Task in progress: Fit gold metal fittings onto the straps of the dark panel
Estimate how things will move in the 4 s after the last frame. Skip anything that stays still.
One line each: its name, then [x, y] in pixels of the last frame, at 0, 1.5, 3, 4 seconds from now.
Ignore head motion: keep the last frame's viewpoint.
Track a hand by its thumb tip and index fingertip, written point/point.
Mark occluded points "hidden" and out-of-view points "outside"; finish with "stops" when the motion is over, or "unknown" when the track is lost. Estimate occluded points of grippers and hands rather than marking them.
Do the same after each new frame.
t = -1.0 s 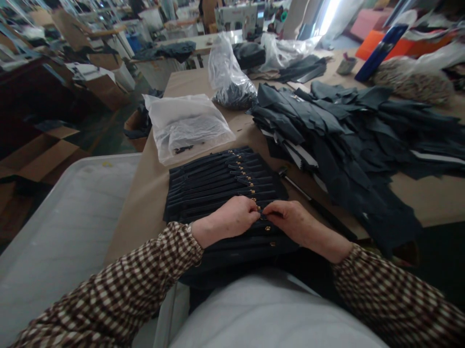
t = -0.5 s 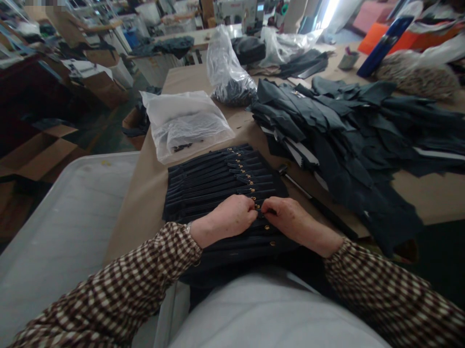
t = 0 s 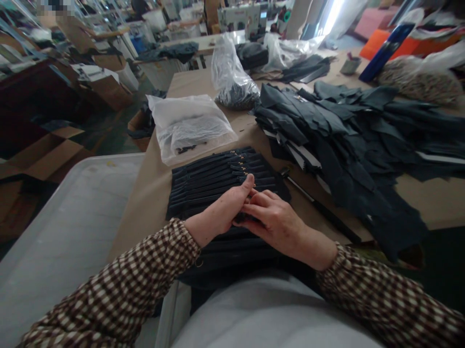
left hand: [256, 175]/[262, 200] [263, 223]/[254, 231] [265, 243]/[262, 250] [269, 251]/[263, 254]
right hand: [245, 220]/[239, 212] [277, 226]/[274, 228] [277, 247]/[270, 245] [281, 249]/[277, 248]

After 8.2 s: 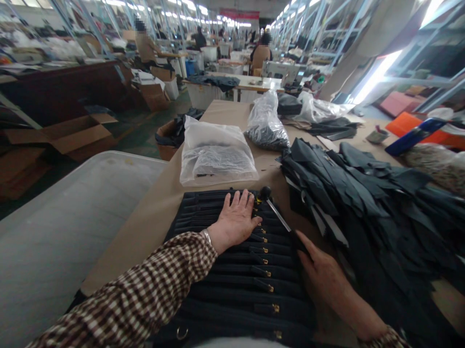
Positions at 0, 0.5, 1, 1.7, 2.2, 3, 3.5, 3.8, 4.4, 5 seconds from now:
mallet with yellow tip and black grip: [289, 230] [293, 224] [289, 239] [302, 254] [304, 260] [325, 284] [310, 289] [332, 313] [323, 310] [312, 296]
stack of dark strapped panels with gold fittings: [232, 259] [232, 259] [232, 259] [232, 259] [232, 259] [232, 259] [232, 259] [232, 259] [231, 260] [227, 245]
left hand: [259, 217]/[252, 197] [256, 219]/[252, 202] [255, 219]/[252, 203] [253, 219]/[251, 202] [251, 218]/[250, 201] [259, 264]/[257, 236] [258, 265]/[258, 237] [259, 264]/[257, 237] [258, 264]/[257, 237] [261, 239]/[256, 213]
right hand: [301, 249]/[295, 232] [300, 245]/[294, 224] [299, 256]/[291, 238] [310, 272]/[304, 251] [314, 281]/[307, 262] [329, 310]/[321, 278] [326, 316]/[317, 290] [338, 336]/[326, 302] [338, 345]/[324, 312] [326, 325]/[313, 296]

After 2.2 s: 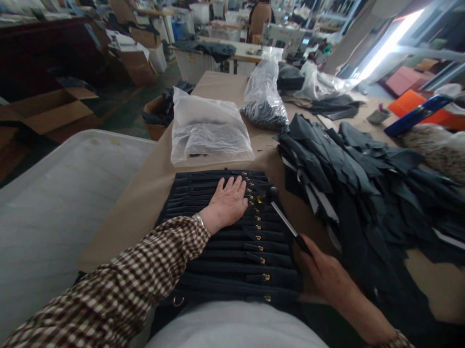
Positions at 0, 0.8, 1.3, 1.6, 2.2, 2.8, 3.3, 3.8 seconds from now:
mallet with yellow tip and black grip: [296, 235] [314, 254] [299, 259] [318, 277] [309, 276] [301, 264] [313, 264] [301, 274]
stack of dark strapped panels with gold fittings: [225, 235] [225, 235] [225, 235] [225, 235] [225, 235] [221, 222] stops
left hand: [246, 196]/[245, 181] [253, 239]/[252, 213] [252, 240]/[252, 214] [252, 239]/[251, 214] [252, 239]/[251, 214] [255, 216]/[251, 191] [255, 249]/[252, 222] [255, 249]/[252, 222]
right hand: [304, 253]/[298, 236] [316, 275]/[310, 249] [312, 280]/[306, 260] [321, 296]/[313, 269] [321, 303]/[311, 277] [311, 287]/[302, 265] [316, 287]/[311, 260] [316, 297]/[308, 274]

